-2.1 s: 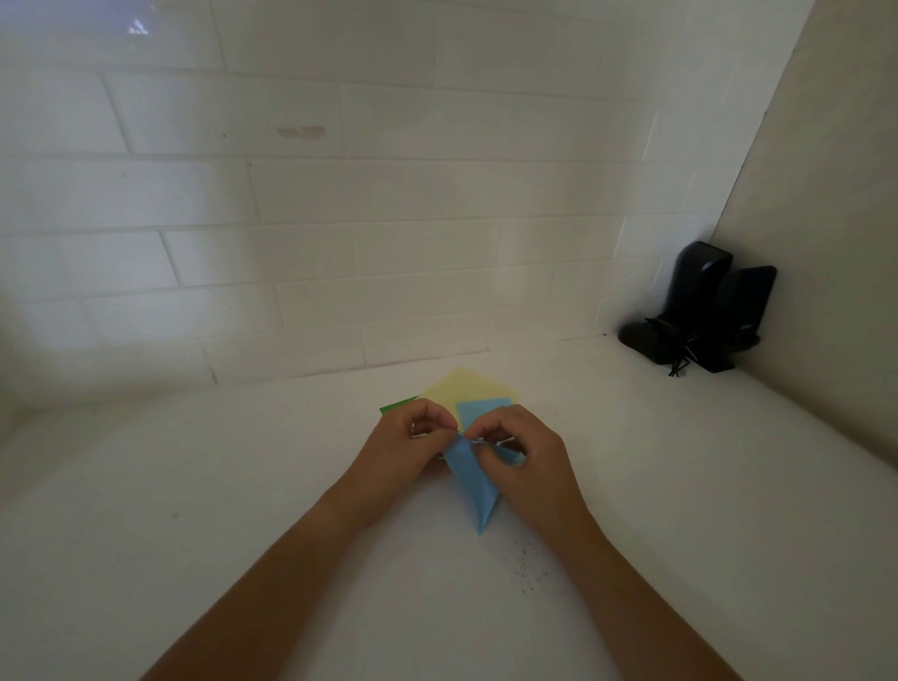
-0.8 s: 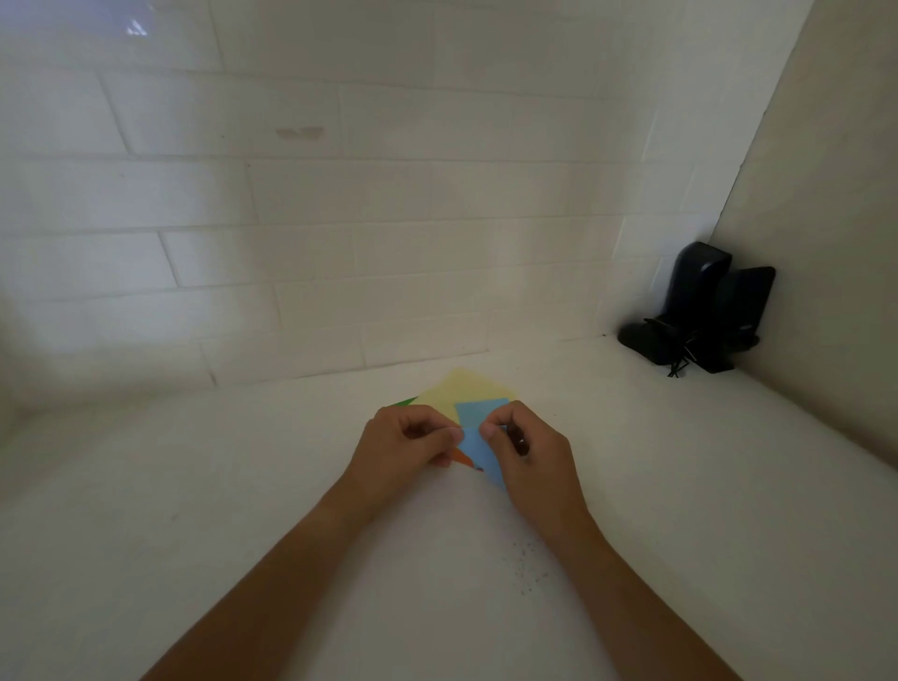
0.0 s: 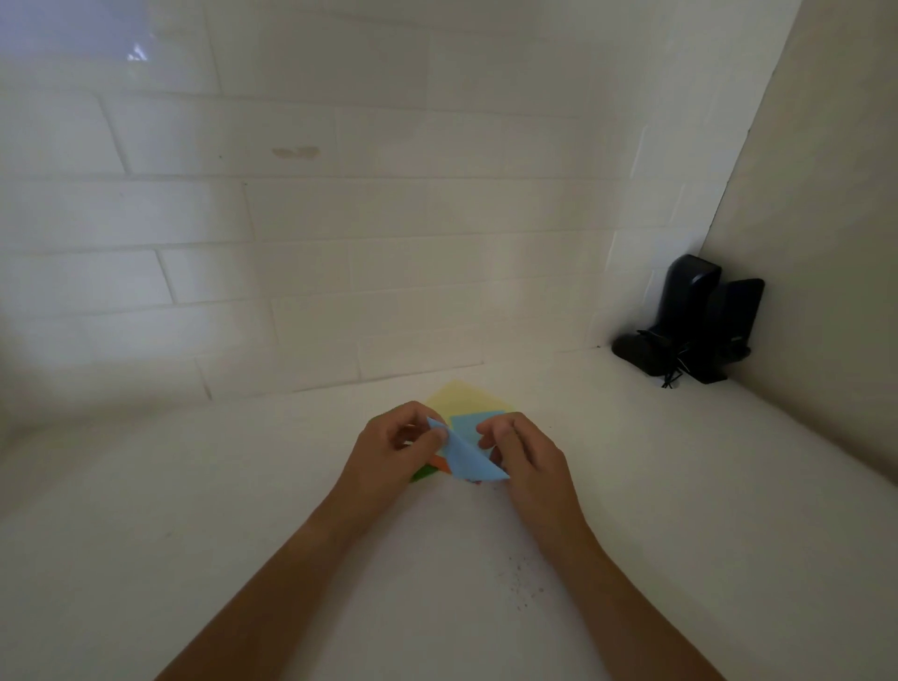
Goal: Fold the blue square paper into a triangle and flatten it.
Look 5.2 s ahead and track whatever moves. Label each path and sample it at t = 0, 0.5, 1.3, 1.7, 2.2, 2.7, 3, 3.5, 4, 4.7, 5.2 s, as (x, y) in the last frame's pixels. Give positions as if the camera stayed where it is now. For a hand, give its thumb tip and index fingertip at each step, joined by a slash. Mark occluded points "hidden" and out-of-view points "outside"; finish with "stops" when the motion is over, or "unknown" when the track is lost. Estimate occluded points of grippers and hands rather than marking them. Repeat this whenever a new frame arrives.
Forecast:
small folded blue paper triangle: (467, 456) (468, 464) (472, 474) (467, 473) (460, 469) (453, 469) (451, 471) (451, 474) (445, 465) (456, 456) (459, 467)
left hand: (442, 429)/(442, 438) (443, 437)/(446, 444) (450, 453)/(451, 459) (448, 453)/(449, 458) (445, 455)/(449, 456) (444, 453)/(445, 457) (453, 451)/(454, 457) (451, 454)/(453, 459) (446, 448)/(445, 454) (446, 443)/(450, 444) (444, 450)/(447, 452)
right hand: (502, 426)/(483, 440) (484, 445)/(482, 454) (471, 450)/(471, 460) (476, 448)/(477, 461) (475, 448)/(477, 457) (482, 450)/(479, 458) (476, 449)/(475, 458) (469, 450)/(470, 460) (484, 448)/(481, 458) (484, 444)/(480, 450) (469, 449)/(472, 456)

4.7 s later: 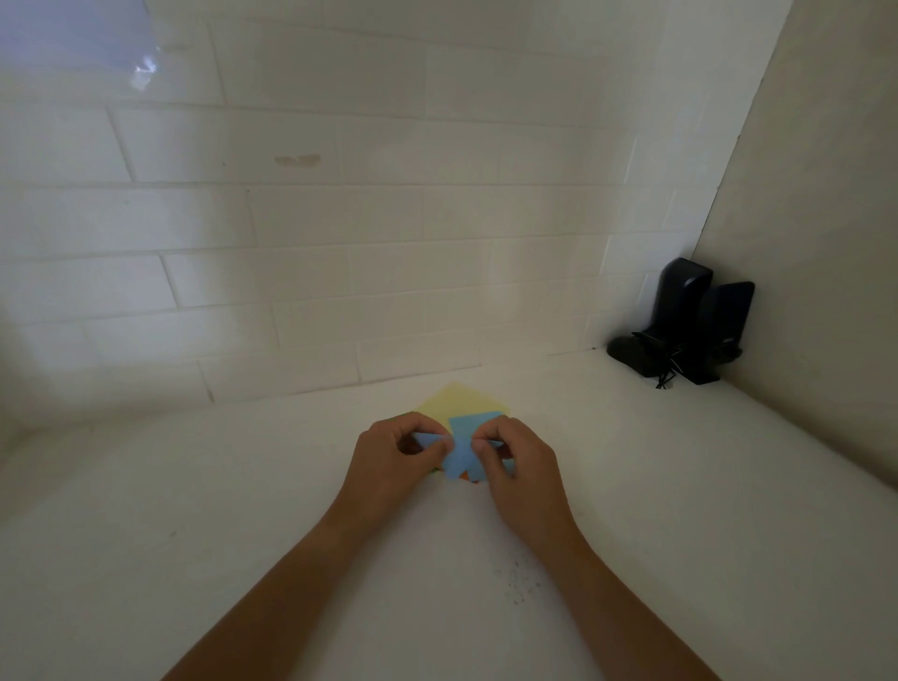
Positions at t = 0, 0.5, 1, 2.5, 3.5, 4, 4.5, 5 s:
small folded blue paper triangle: (455, 455) (458, 466) (461, 462) (462, 445) (472, 485) (471, 483) (469, 470) (456, 444)
left hand: (445, 442)/(448, 444) (443, 450)/(446, 452) (439, 441)/(442, 447) (436, 429)/(438, 431) (454, 453)/(458, 461) (451, 449)/(453, 460) (446, 447)/(446, 454) (435, 434)/(434, 443)

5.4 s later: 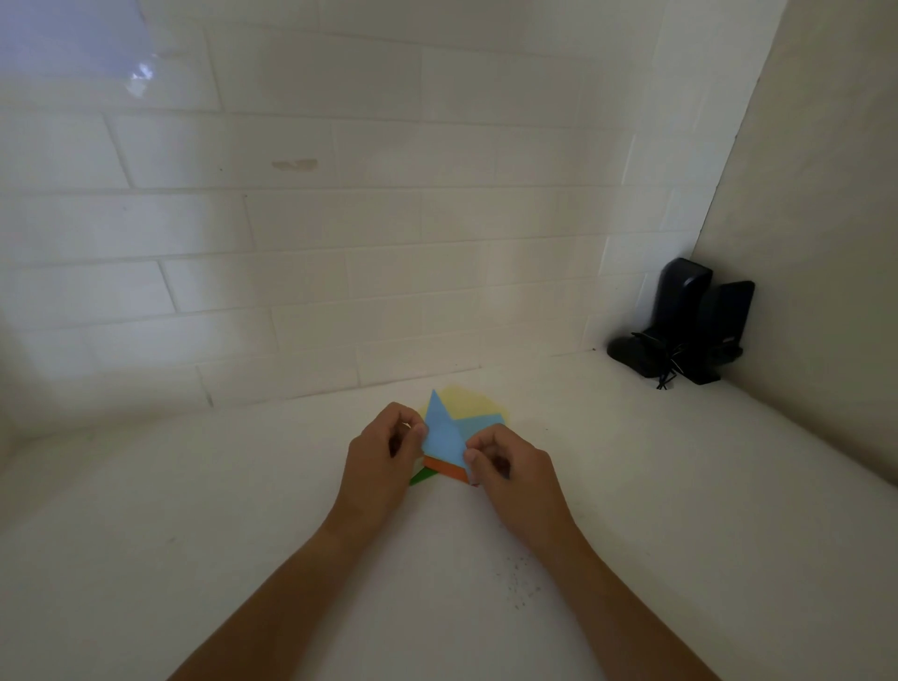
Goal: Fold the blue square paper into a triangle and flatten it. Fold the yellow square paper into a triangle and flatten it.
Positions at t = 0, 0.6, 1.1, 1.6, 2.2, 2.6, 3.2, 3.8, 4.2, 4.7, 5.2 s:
small folded blue paper triangle: (443, 437) (523, 419) (564, 412) stops
larger blue paper sheet: (477, 427) (490, 447) (472, 455) (452, 439) (464, 453) (450, 469) (454, 463) (444, 462) (456, 476) (460, 484) (451, 483)
left hand: (417, 430)/(421, 437) (468, 487)/(478, 456) (463, 465)/(463, 478) (418, 409)/(424, 423) (432, 425)/(433, 430) (426, 424)/(436, 443) (421, 422)/(434, 441) (447, 438)/(442, 417) (459, 452)/(463, 427) (460, 452)/(473, 428) (449, 445)/(472, 433)
right hand: (470, 453)/(469, 458) (538, 437)/(532, 440) (535, 448)/(549, 413) (484, 452)/(480, 454) (478, 442)/(491, 441) (475, 449)/(456, 430) (474, 446)/(472, 433) (468, 465)/(457, 443) (479, 438)/(476, 453) (483, 434)/(491, 465) (485, 433)/(486, 457)

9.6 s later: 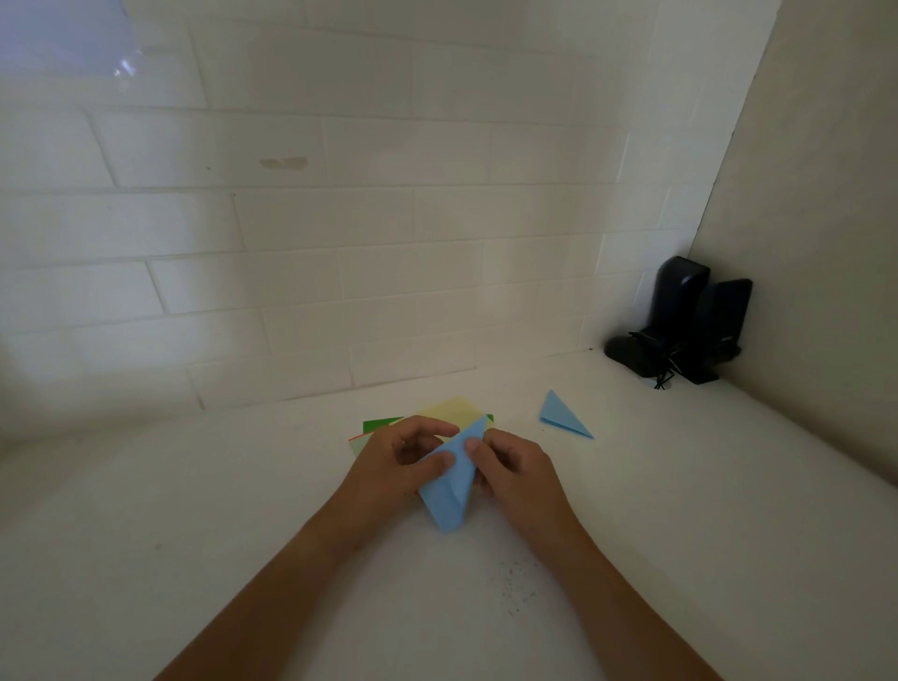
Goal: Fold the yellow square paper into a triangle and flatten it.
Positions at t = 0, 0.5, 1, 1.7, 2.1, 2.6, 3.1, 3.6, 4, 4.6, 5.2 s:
larger blue paper sheet: (450, 482) (439, 518) (441, 510) (444, 512) (451, 501) (457, 486) (453, 473) (453, 468) (452, 463) (447, 454) (437, 488)
left hand: (449, 453)/(454, 433) (444, 446)/(446, 457) (446, 445)/(446, 456) (438, 439)/(444, 449) (444, 439)/(445, 447) (451, 453)/(454, 434) (442, 441)/(444, 441) (438, 438)/(441, 441) (436, 436)/(439, 440) (429, 435)/(434, 434) (427, 427)/(431, 441)
right hand: (471, 440)/(483, 474) (446, 468)/(473, 496) (445, 462)/(464, 494) (446, 469)/(470, 498) (456, 458)/(476, 487) (470, 443)/(497, 472) (466, 440)/(489, 473) (468, 440)/(488, 475) (466, 442)/(487, 477) (468, 445)/(471, 469) (451, 462)/(453, 479)

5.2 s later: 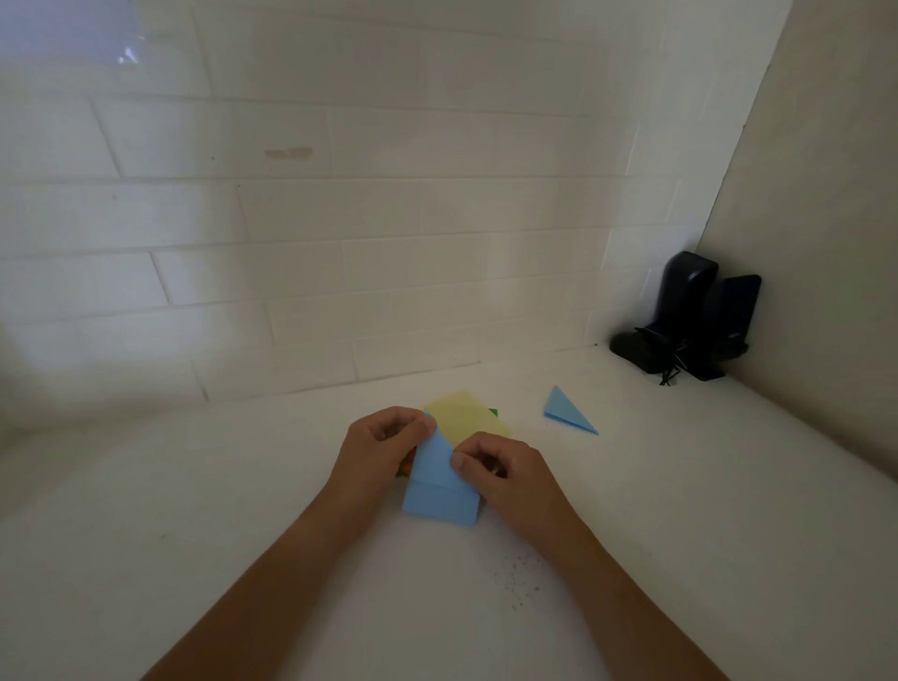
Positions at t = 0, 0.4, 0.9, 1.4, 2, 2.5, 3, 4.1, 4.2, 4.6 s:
larger blue paper sheet: (441, 482) (460, 506) (461, 517) (466, 489) (465, 476) (469, 485) (463, 478) (448, 448) (448, 449) (449, 473)
left hand: (431, 421)/(435, 434) (450, 438)/(452, 449) (449, 446)/(454, 457) (459, 446)/(456, 446) (451, 445)/(454, 438) (458, 455)/(458, 448) (450, 449)/(451, 446) (431, 429)/(432, 426) (428, 430)/(432, 428) (433, 431)/(433, 447)
right hand: (455, 456)/(457, 473) (462, 454)/(466, 469) (457, 455)/(464, 468) (477, 440)/(484, 457) (473, 438)/(487, 461) (482, 434)/(483, 451) (476, 438)/(483, 458) (471, 444)/(468, 459) (470, 445)/(469, 462) (467, 450)/(473, 467)

